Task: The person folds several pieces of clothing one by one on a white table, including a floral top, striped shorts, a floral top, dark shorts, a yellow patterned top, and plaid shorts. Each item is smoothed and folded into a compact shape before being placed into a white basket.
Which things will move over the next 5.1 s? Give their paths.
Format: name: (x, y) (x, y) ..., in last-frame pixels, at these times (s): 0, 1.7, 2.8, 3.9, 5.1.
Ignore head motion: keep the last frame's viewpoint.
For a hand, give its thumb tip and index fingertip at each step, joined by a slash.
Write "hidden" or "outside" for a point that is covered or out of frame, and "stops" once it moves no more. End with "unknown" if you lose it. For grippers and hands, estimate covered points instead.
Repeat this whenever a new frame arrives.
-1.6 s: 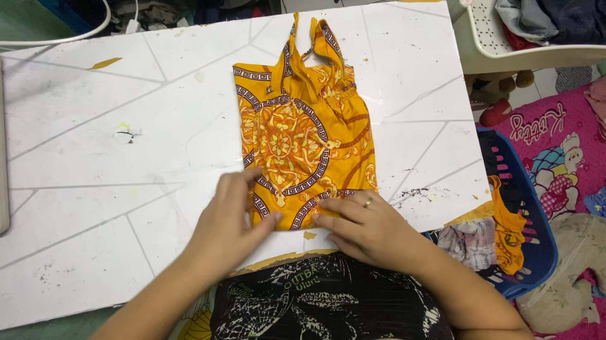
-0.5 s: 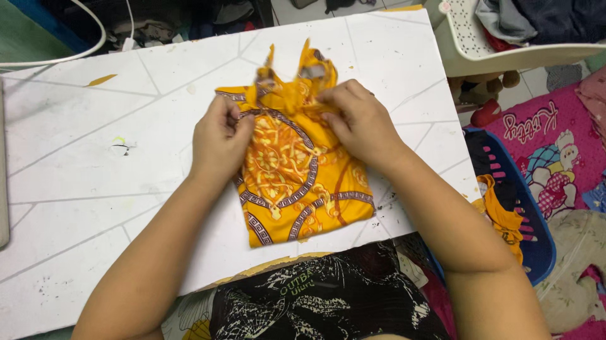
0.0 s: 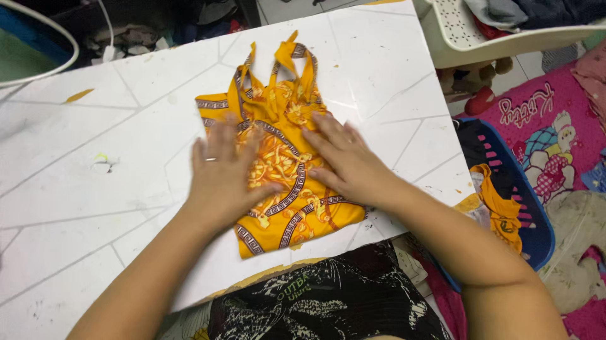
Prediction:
yellow patterned top: (282, 165) outside outside stops
pink plaid shorts: (480, 213) (480, 213) (480, 213) (528, 211) (314, 159)
left hand: (276, 182)/(247, 121) (499, 176)/(509, 118) (512, 181)/(528, 163) (502, 209)/(536, 182) (241, 254)/(228, 243)
right hand: (312, 173)/(307, 129) outside (496, 110)/(530, 84) (526, 225)/(558, 224) unknown

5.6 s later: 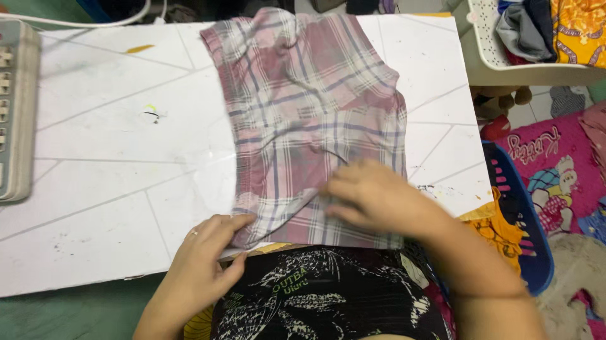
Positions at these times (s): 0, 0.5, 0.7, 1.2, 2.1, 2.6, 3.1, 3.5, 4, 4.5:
pink plaid shorts: (311, 130) (309, 131) (307, 131) (301, 157) (275, 153) (277, 151) (269, 149) (257, 146) (258, 154) (240, 156)
left hand: (240, 250)/(248, 216) (242, 215)/(236, 201) (246, 210)/(238, 202) (201, 276)/(209, 265) (179, 162)/(139, 136) (182, 158)/(157, 149) (176, 161)/(155, 156) (180, 169)/(147, 134) (222, 234)/(215, 203) (179, 218)/(138, 182)
right hand: (327, 213)/(326, 197) (332, 254)/(340, 220) (341, 240)/(341, 223) (474, 249)/(468, 242) (314, 61)/(322, 49) (311, 63)/(310, 46) (294, 40)/(295, 34) (356, 196)/(343, 174) (370, 223)/(353, 213) (308, 174)/(300, 144)

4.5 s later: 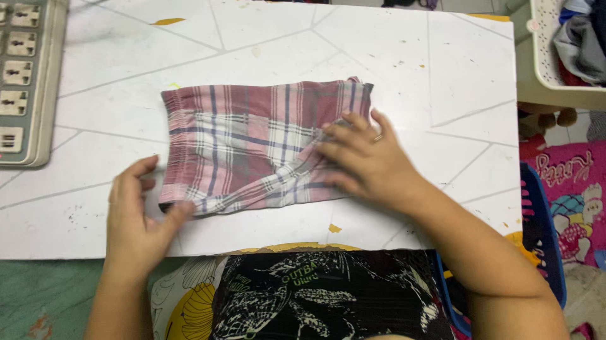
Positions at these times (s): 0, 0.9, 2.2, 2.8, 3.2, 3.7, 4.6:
pink plaid shorts: (265, 146) (321, 135) (325, 139) (479, 184) outside outside hidden
left hand: (196, 201)/(159, 159) (372, 181)/(378, 119) (310, 143)/(276, 86) (420, 144)/(417, 119) (562, 197)/(578, 181) (559, 221)/(581, 205) (556, 222)/(579, 207)
right hand: (331, 173)/(327, 142) (420, 111)/(412, 87) (361, 134)/(377, 91) (560, 208)/(568, 148) outside outside outside

